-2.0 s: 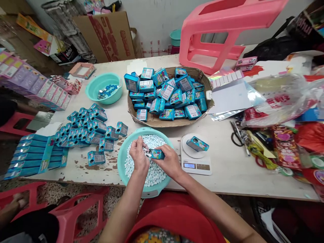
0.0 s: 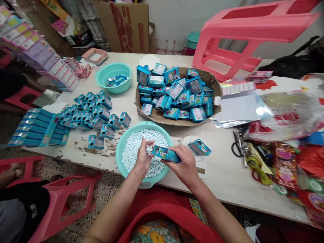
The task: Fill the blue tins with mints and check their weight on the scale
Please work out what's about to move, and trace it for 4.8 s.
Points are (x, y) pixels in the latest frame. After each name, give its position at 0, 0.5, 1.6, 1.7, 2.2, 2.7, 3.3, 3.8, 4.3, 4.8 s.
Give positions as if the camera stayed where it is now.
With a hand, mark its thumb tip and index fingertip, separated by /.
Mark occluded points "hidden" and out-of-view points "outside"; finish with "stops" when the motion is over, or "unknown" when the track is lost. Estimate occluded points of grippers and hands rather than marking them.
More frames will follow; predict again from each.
blue mint tin: (200, 147) (200, 147) (200, 147) (200, 147) (200, 147) (200, 147) (181, 134) (110, 140) (111, 137) (111, 137)
blue mint tin: (166, 155) (162, 154) (232, 175) (232, 175) (234, 175) (232, 175) (218, 159) (196, 147) stops
left hand: (144, 138)/(154, 142) (153, 142)/(156, 143) (200, 122)/(198, 131) (208, 121)/(204, 130) (205, 119)/(202, 129) (202, 137)/(198, 138) (178, 138)/(177, 134) (109, 141)/(106, 143) (124, 134)/(126, 139) (197, 146)/(194, 147)
right hand: (163, 158)/(166, 149) (159, 159)/(162, 151) (232, 174)/(241, 178) (233, 174)/(241, 177) (236, 174)/(243, 177) (233, 174)/(241, 178) (218, 161)/(224, 159) (207, 158)/(214, 151) (221, 169)/(222, 166) (223, 174)/(223, 171)

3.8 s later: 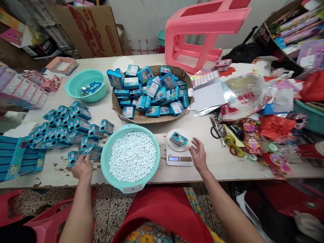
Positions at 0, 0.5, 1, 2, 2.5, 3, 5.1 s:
blue mint tin: (179, 140) (179, 140) (179, 140) (180, 138) (172, 133) (88, 160) (90, 161)
left hand: (91, 153)/(88, 156) (105, 143)/(107, 148) (176, 139)/(174, 141) (180, 131)/(181, 132) (168, 137)/(165, 137) (81, 165)/(79, 169) (137, 155)/(136, 155)
right hand: (189, 148)/(194, 139) (203, 154)/(204, 151) (205, 158)/(205, 155) (211, 158)/(211, 156) (198, 123)/(200, 119) (164, 110)/(172, 105) unknown

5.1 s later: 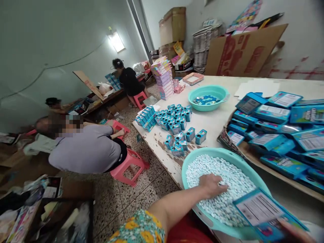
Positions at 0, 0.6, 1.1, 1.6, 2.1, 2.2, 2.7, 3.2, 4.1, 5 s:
blue mint tin: hidden (258, 206) (243, 193) (244, 193) (243, 191) (243, 190) (276, 207) (257, 198) (244, 189) (246, 190)
left hand: (229, 187)/(223, 184) (233, 162)/(233, 167) (245, 161)/(243, 167) (244, 160)/(243, 168) (251, 164)/(249, 170) (250, 163)/(250, 169) (240, 187)/(240, 181) (233, 170)/(227, 171) (244, 158)/(241, 164) (251, 160)/(250, 166)

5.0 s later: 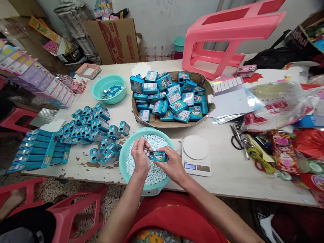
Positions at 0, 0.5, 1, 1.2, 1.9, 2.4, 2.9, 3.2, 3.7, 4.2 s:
blue mint tin: (157, 156) (161, 155) (170, 152) (188, 146) (198, 144) stops
blue mint tin: hidden hidden hidden hidden (187, 98) (183, 101) (169, 150) (158, 153) stops
left hand: (144, 138)/(147, 142) (140, 135)/(146, 139) (160, 151)/(160, 151) (159, 149)/(159, 151) (162, 150)/(158, 147) (155, 146)/(152, 147) (142, 139)/(144, 143) (145, 138)/(147, 141) (147, 136)/(149, 142) (145, 137)/(148, 143)
right hand: (156, 160)/(156, 152) (160, 160)/(161, 151) (171, 158)/(174, 148) (188, 148)/(192, 141) (178, 103)/(190, 97) (182, 105)/(187, 99) (165, 155)/(169, 146) (155, 159)/(158, 150) stops

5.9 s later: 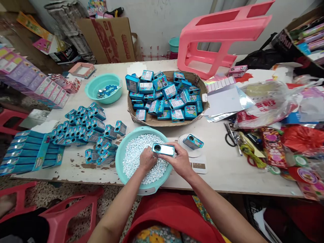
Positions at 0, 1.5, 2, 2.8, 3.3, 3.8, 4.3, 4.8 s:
blue mint tin: (164, 150) (154, 156) (154, 158) (166, 163) (223, 162) (238, 163) (233, 163) (234, 167)
left hand: (155, 154)/(154, 154) (142, 138)/(143, 140) (142, 137)/(143, 142) unknown
right hand: (160, 155)/(163, 146) (151, 160)/(153, 151) (151, 161)/(153, 152) (162, 169)/(166, 158) (220, 164)/(224, 159) (236, 164)/(238, 159) (231, 164)/(234, 159) (232, 166)/(235, 162)

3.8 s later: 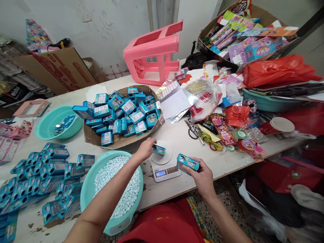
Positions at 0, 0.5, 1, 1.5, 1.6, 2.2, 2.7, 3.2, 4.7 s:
blue mint tin: (188, 163) (185, 165) (187, 167) (185, 169) (187, 170) (191, 165) (184, 164) (182, 165) (187, 164)
left hand: (152, 148)/(157, 145) (154, 149)/(157, 146) (124, 168)/(124, 169) (140, 161)/(143, 160) (147, 154)/(150, 153) (151, 146)/(155, 145) (129, 178)/(129, 175) (123, 170)/(123, 171) (139, 169)/(139, 172)

